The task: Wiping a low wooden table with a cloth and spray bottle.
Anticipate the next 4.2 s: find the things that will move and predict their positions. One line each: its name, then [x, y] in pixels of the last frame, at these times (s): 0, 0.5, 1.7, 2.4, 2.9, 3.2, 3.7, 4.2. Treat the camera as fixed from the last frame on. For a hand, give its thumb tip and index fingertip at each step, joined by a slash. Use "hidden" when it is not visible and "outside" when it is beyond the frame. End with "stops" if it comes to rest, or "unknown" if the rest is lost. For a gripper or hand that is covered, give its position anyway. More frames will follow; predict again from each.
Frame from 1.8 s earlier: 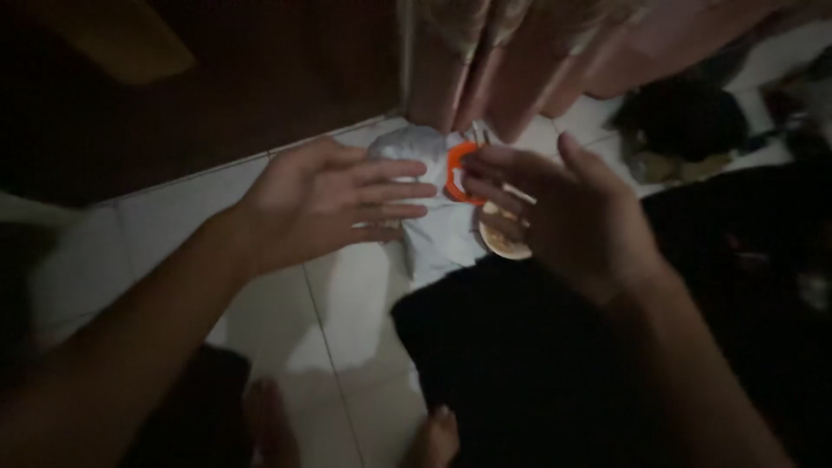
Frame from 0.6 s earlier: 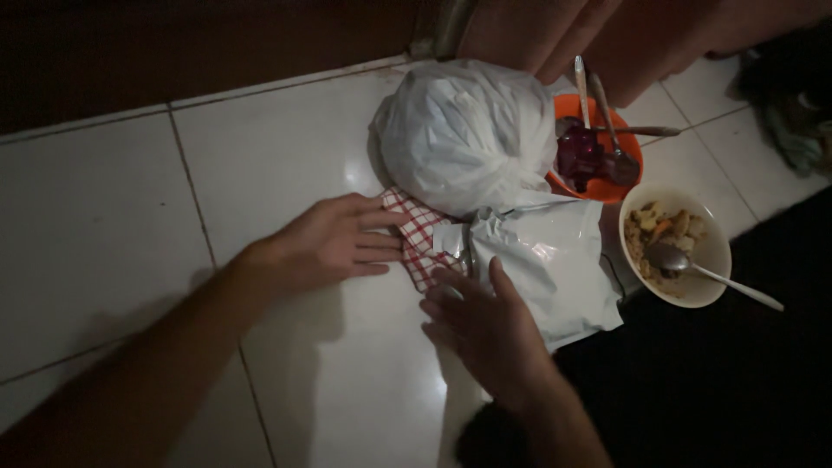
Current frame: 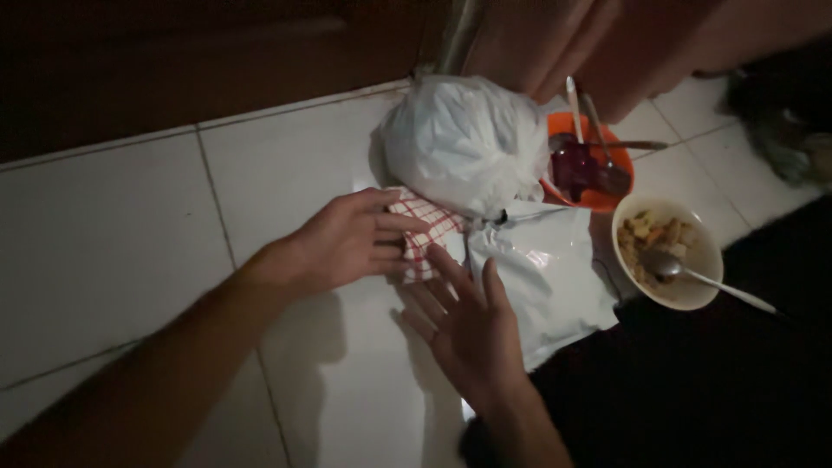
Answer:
red and white checkered cloth: [424, 234] [332, 147] [304, 151] [263, 142] [305, 164] [304, 198] [315, 180] [377, 37]
left hand: [395, 192]/[428, 229] [216, 78]/[306, 130] [249, 122]/[277, 138] [222, 99]/[269, 114] [260, 148]/[276, 138] [254, 167]/[281, 154] [251, 143]/[286, 118] outside
right hand: [491, 261]/[432, 250] [433, 190]/[352, 176] [439, 131]/[385, 137] [426, 165]/[420, 152] [372, 169]/[362, 122] [380, 171]/[361, 137] [387, 153]/[371, 122] outside

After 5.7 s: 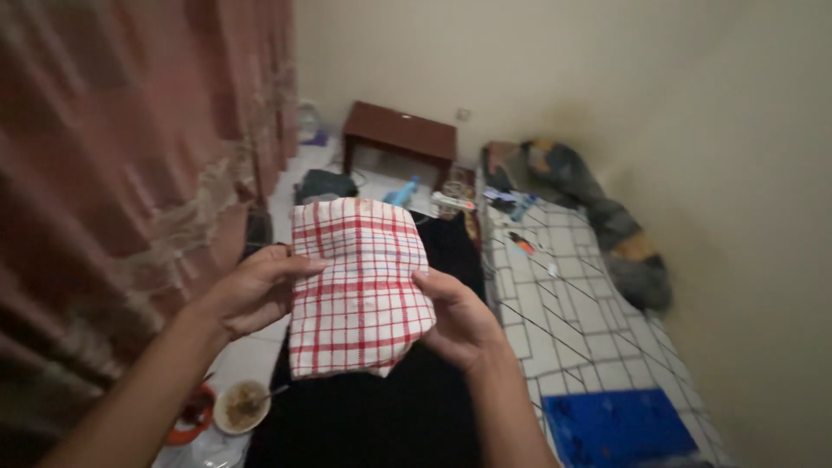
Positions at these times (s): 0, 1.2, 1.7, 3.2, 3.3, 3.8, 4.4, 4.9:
red and white checkered cloth: [356, 286] [525, 300] [529, 255] [543, 94] [545, 87] [550, 63] [551, 27] [535, 17]
left hand: [318, 261]/[336, 259] [472, 274]/[477, 279] [479, 237]/[486, 240] [509, 101]/[512, 110] [510, 94]/[513, 102] [517, 70]/[519, 78] [524, 35]/[525, 44] [512, 23]/[512, 32]
right hand: [420, 272]/[391, 265] [562, 302]/[532, 290] [559, 258]/[531, 250] [561, 111]/[542, 111] [561, 105]/[544, 106] [561, 77]/[546, 78] [560, 42]/[546, 44] [542, 34]/[528, 36]

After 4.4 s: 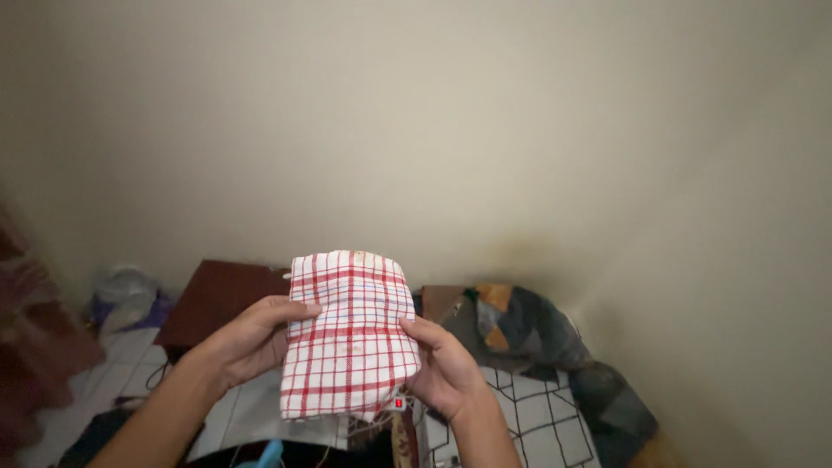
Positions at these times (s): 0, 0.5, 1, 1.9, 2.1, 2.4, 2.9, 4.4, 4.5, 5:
red and white checkered cloth: [348, 334] [341, 268] [342, 221] [338, 290] [334, 306] [331, 316] [330, 316] [338, 319] stops
left hand: [317, 307]/[334, 313] [313, 253]/[328, 258] [320, 207]/[332, 214] [326, 282]/[330, 281] [323, 296]/[327, 295] [321, 306]/[326, 308] [317, 310]/[322, 308] [360, 280]/[378, 295] [367, 283]/[384, 299] [419, 299]/[436, 320]
right hand: [406, 318]/[380, 314] [388, 263]/[365, 264] [378, 224]/[360, 225] [361, 287]/[350, 287] [356, 304]/[345, 304] [352, 315]/[346, 316] [358, 315]/[352, 313] [427, 311]/[408, 307] [433, 315]/[414, 310] [489, 345]/[470, 337]

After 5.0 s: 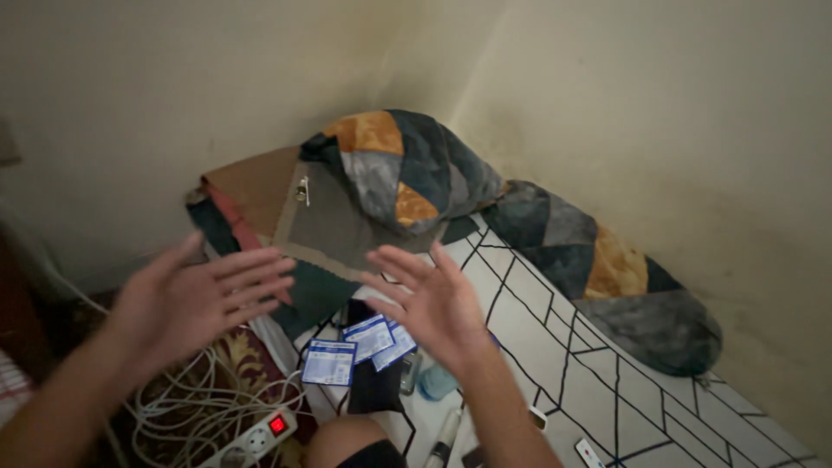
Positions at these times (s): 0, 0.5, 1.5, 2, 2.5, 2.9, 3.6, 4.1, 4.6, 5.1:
slim clear spray bottle: [443, 445] [443, 445] [443, 445] [443, 445] [443, 445] [454, 455] [441, 369] [243, 259] outside outside
small silver bottle cap: hidden outside outside outside outside outside [488, 372] [276, 203] outside outside
left hand: [197, 228]/[277, 255] [376, 253]/[418, 282] [467, 363]/[479, 394] [457, 390]/[457, 421] [457, 388]/[461, 436] [454, 381]/[467, 434] [431, 347]/[439, 348] [185, 284]/[220, 279] outside outside
right hand: [439, 242]/[381, 250] [535, 277]/[478, 278] [570, 411]/[521, 410] [519, 418]/[480, 424] [507, 417]/[465, 426] [509, 413]/[464, 419] [513, 325]/[461, 345] [291, 175]/[216, 226] outside outside

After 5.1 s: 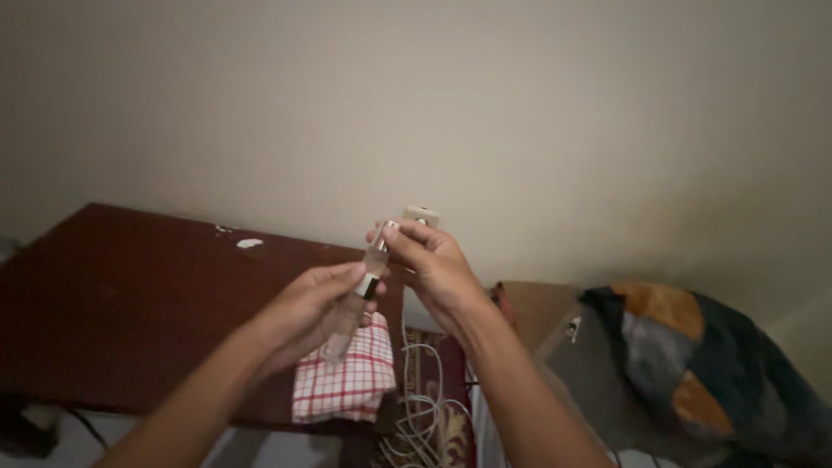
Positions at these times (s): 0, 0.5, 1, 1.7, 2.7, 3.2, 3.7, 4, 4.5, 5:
slim clear spray bottle: [359, 298] [346, 301] [338, 298] [314, 328] [338, 319] [333, 320] [346, 345] [342, 337] [311, 330] [309, 321]
small silver bottle cap: [383, 238] [372, 241] [369, 232] [451, 165] [413, 291] [425, 353] [402, 371] [394, 356] [400, 328] [393, 333]
left hand: [359, 267]/[381, 280] [350, 264]/[374, 282] [347, 254]/[370, 279] [322, 293]/[345, 311] [337, 297]/[364, 295] [327, 304]/[344, 292] [347, 330]/[361, 319] [339, 322]/[352, 309] [312, 319]/[322, 308] [308, 304]/[321, 289]
right hand: [390, 230]/[375, 235] [378, 230]/[369, 231] [377, 219]/[362, 221] [460, 156]/[439, 156] [437, 284]/[422, 289] [429, 357]/[421, 342] [406, 382]/[397, 362] [396, 367]/[398, 348] [394, 335]/[401, 320] [386, 288]/[386, 273]

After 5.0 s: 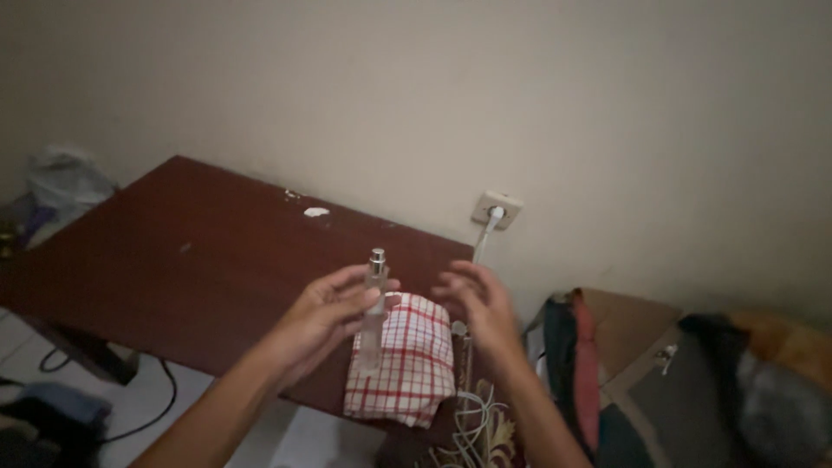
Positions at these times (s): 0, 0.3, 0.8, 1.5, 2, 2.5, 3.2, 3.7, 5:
slim clear spray bottle: [373, 312] [374, 299] [378, 297] [401, 309] [383, 273] [364, 269] [395, 259] [344, 242] [279, 272]
left hand: [374, 293]/[387, 275] [385, 272]/[389, 261] [335, 236]/[362, 248] [228, 261]/[298, 275] [191, 263]/[266, 277] [199, 269]/[281, 287] [201, 272]/[284, 288] [214, 277]/[291, 291] [162, 289]/[228, 277]
right hand: [455, 282]/[455, 264] [388, 287]/[405, 227] [375, 283]/[384, 211] [404, 253]/[383, 220] [366, 264]/[375, 234] [355, 262]/[367, 240] [385, 253]/[409, 231] [337, 235]/[356, 213] [269, 270]/[289, 237]

